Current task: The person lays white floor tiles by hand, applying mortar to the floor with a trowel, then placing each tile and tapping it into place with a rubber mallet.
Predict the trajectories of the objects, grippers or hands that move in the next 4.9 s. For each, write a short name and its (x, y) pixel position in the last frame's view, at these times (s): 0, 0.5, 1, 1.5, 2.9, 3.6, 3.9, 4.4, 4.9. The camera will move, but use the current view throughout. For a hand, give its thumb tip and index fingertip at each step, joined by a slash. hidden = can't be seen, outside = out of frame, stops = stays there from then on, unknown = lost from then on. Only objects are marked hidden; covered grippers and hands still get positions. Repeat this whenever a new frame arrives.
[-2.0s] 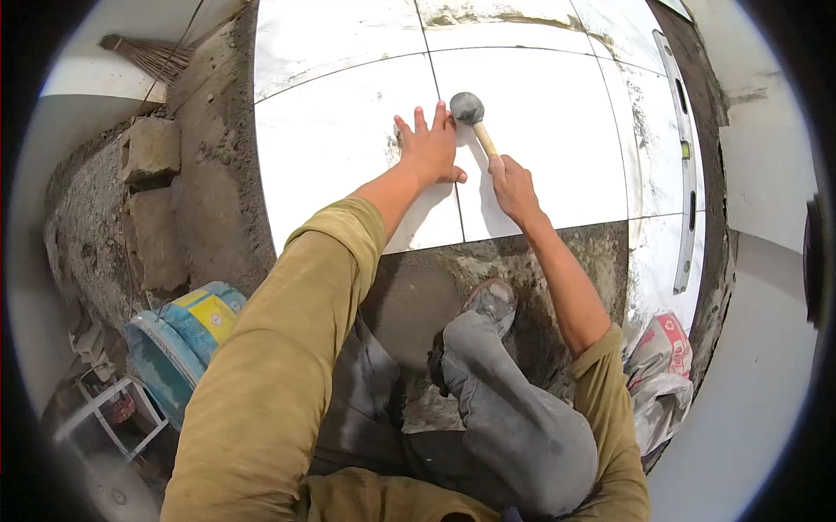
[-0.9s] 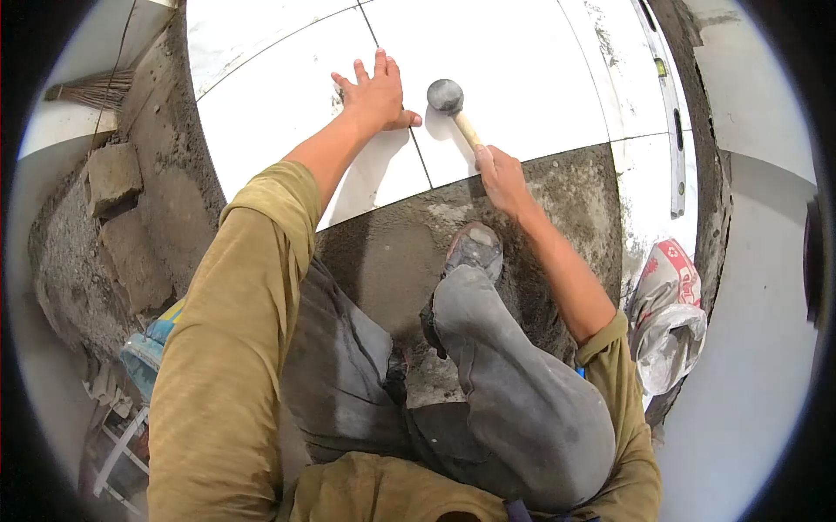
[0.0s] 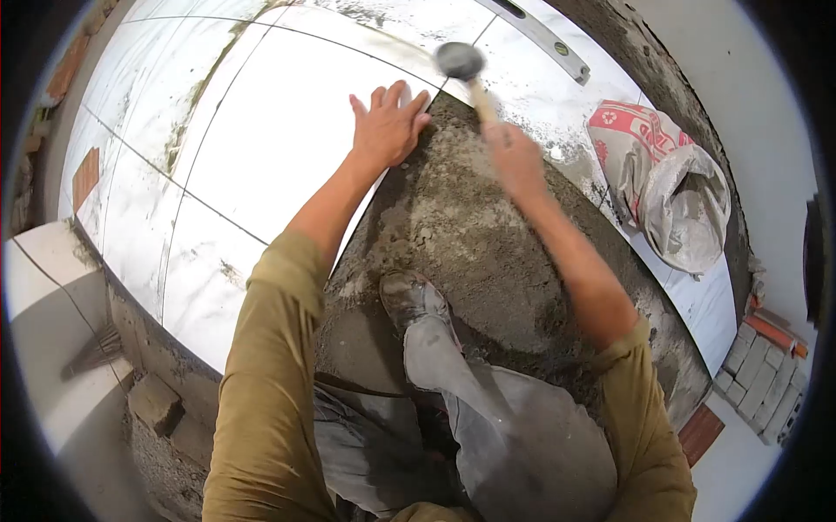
rubber mallet with wooden handle: (475, 89) (550, 98) stops
long silver spirit level: (503, 10) (503, 10) outside outside (367, 202) (382, 156) (375, 145) (427, 96) (439, 89)
left hand: (426, 118)/(425, 93) (310, 42)/(292, 33) (319, 65)/(307, 56) (261, 368)/(257, 356) (320, 244)/(297, 212) (297, 330)/(290, 318) (298, 329)/(290, 321) (320, 278)/(304, 264) (325, 271)/(314, 266)
right hand: (486, 124)/(490, 141) (558, 119)/(566, 123) (562, 54)/(572, 35) (447, 126)/(452, 115) (458, 413)/(458, 405) (459, 406)/(462, 400) (460, 401)/(461, 396) stops

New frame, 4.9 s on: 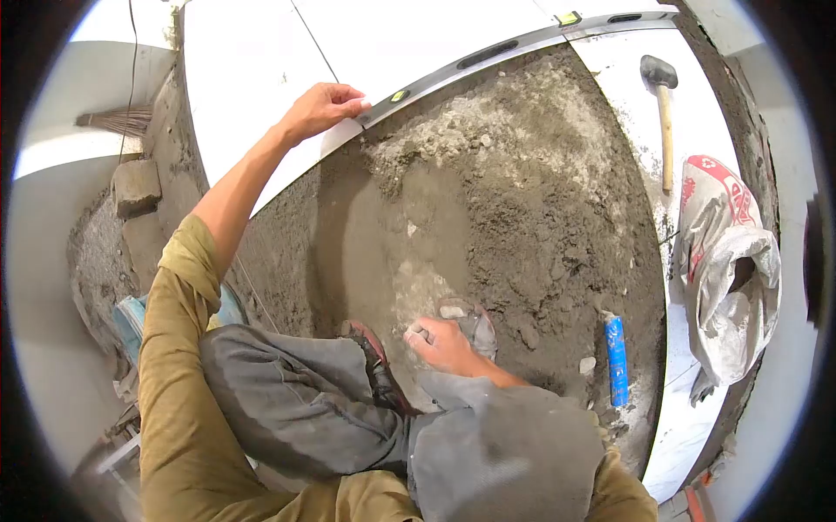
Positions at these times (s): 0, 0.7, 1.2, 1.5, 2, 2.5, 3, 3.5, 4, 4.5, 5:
long silver spirit level: (568, 27) (568, 28) (566, 27) (566, 26) (575, 28) outside (302, 76) outside (575, 14) (578, 28) (569, 27)
left hand: (369, 105)/(362, 106) (367, 110)/(360, 102) (364, 106)/(362, 102) (363, 103)/(362, 102) (408, 111)/(390, 71) (395, 115)/(384, 108) unknown
right hand: (409, 337)/(414, 337) (406, 335)/(408, 334) (409, 337)/(414, 340) (414, 336)/(422, 341) (404, 334)/(407, 333) (458, 119)/(517, 92) (588, 254)/(567, 142) (443, 313)/(440, 303) (421, 339)/(419, 333) stops

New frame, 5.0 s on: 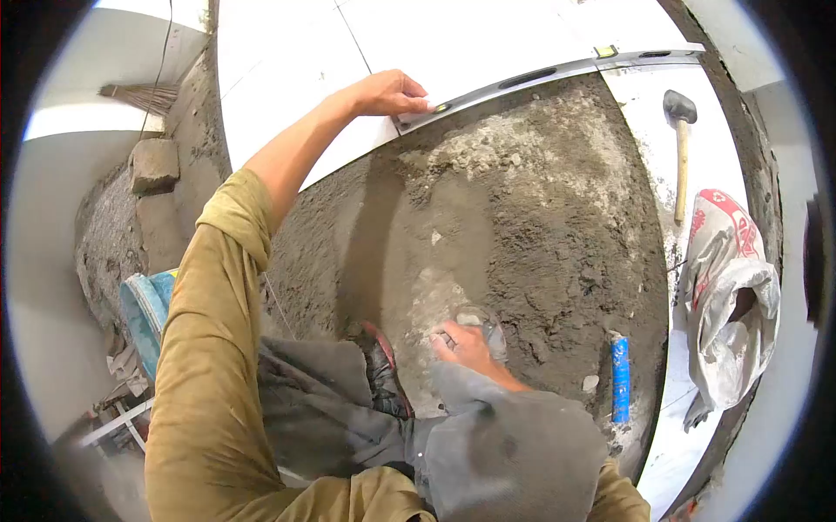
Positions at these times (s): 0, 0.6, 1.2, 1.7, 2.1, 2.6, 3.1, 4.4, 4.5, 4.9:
long silver spirit level: (605, 60) (608, 61) (605, 59) (607, 59) (463, 95) (422, 111) (406, 122) (398, 125) (398, 127) (381, 83)
left hand: (436, 112)/(425, 104) (434, 109)/(425, 99) (437, 108)/(421, 98) (443, 111)/(429, 101) (287, 182)/(283, 170) (242, 195)/(243, 195) (245, 211)/(243, 201) (296, 192)/(289, 159) (307, 191)/(299, 148) (321, 119)/(316, 101)

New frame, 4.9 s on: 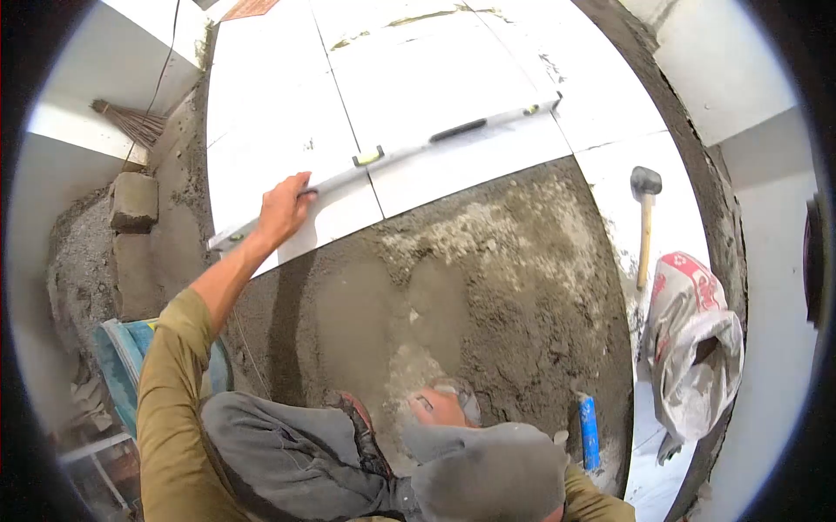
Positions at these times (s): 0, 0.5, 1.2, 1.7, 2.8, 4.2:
long silver spirit level: (370, 163) (346, 67) (354, 60) (353, 99) (364, 68) (362, 54)
left hand: (310, 194)/(306, 174) (295, 94)/(290, 80) (296, 87)/(296, 73) (300, 164)/(308, 172) (281, 134)/(270, 114) (282, 109)/(275, 103)

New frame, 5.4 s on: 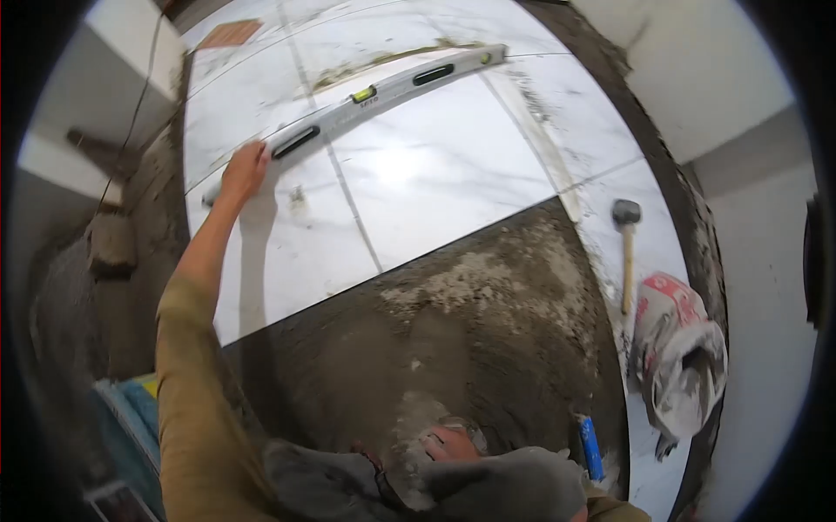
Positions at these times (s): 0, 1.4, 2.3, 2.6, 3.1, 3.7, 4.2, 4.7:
rubber mallet with wooden handle: (627, 247) (627, 247) (625, 244) (621, 243) (621, 238) (630, 227) (633, 238) (628, 266)
long silver spirit level: (366, 100) (574, 98) stops
left hand: (267, 154)/(265, 149) (335, 134)/(315, 114) (340, 164)/(331, 140) (362, 210)/(354, 182) (334, 154)/(312, 123) (329, 151)/(315, 112) (330, 200)/(324, 202) (111, 325)/(98, 302)
right hand: (424, 443)/(424, 436) (639, 195)/(641, 175) (637, 235)/(645, 235) (623, 254)/(625, 259) (621, 251)/(628, 254) (622, 252)/(628, 254) (623, 256)/(624, 257) (624, 239)/(635, 242)

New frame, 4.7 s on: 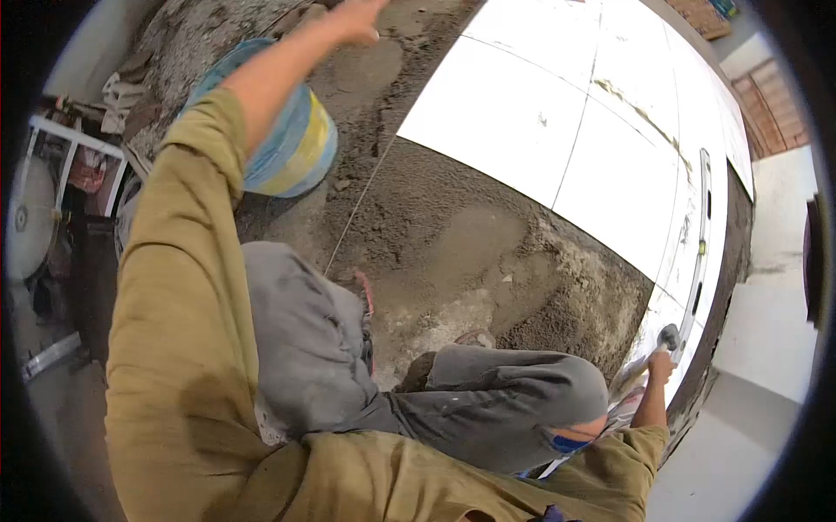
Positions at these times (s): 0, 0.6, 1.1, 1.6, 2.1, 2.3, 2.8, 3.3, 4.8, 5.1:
white floor tile with terracotta back: (503, 115) (503, 115) (503, 115) (503, 115) (509, 106) (509, 108) (509, 103) (487, 24) (332, 47) (324, 47)
left hand: (376, 30)/(379, 9) (209, 135)/(210, 130) (213, 135)/(213, 133) (214, 138)/(214, 135) (213, 137)/(212, 138) (211, 137)/(211, 137) (210, 137)/(208, 138) (204, 136)/(206, 137) (210, 158)/(216, 140) (276, 126)/(285, 128)
right hand: (660, 349)/(661, 359) (494, 155)/(492, 159) (471, 166)/(467, 163) (482, 159)/(476, 158) (488, 168)/(482, 168) (487, 169)/(481, 170) (487, 130)/(494, 129) outside (275, 48)/(304, 39) (600, 214)/(605, 198)

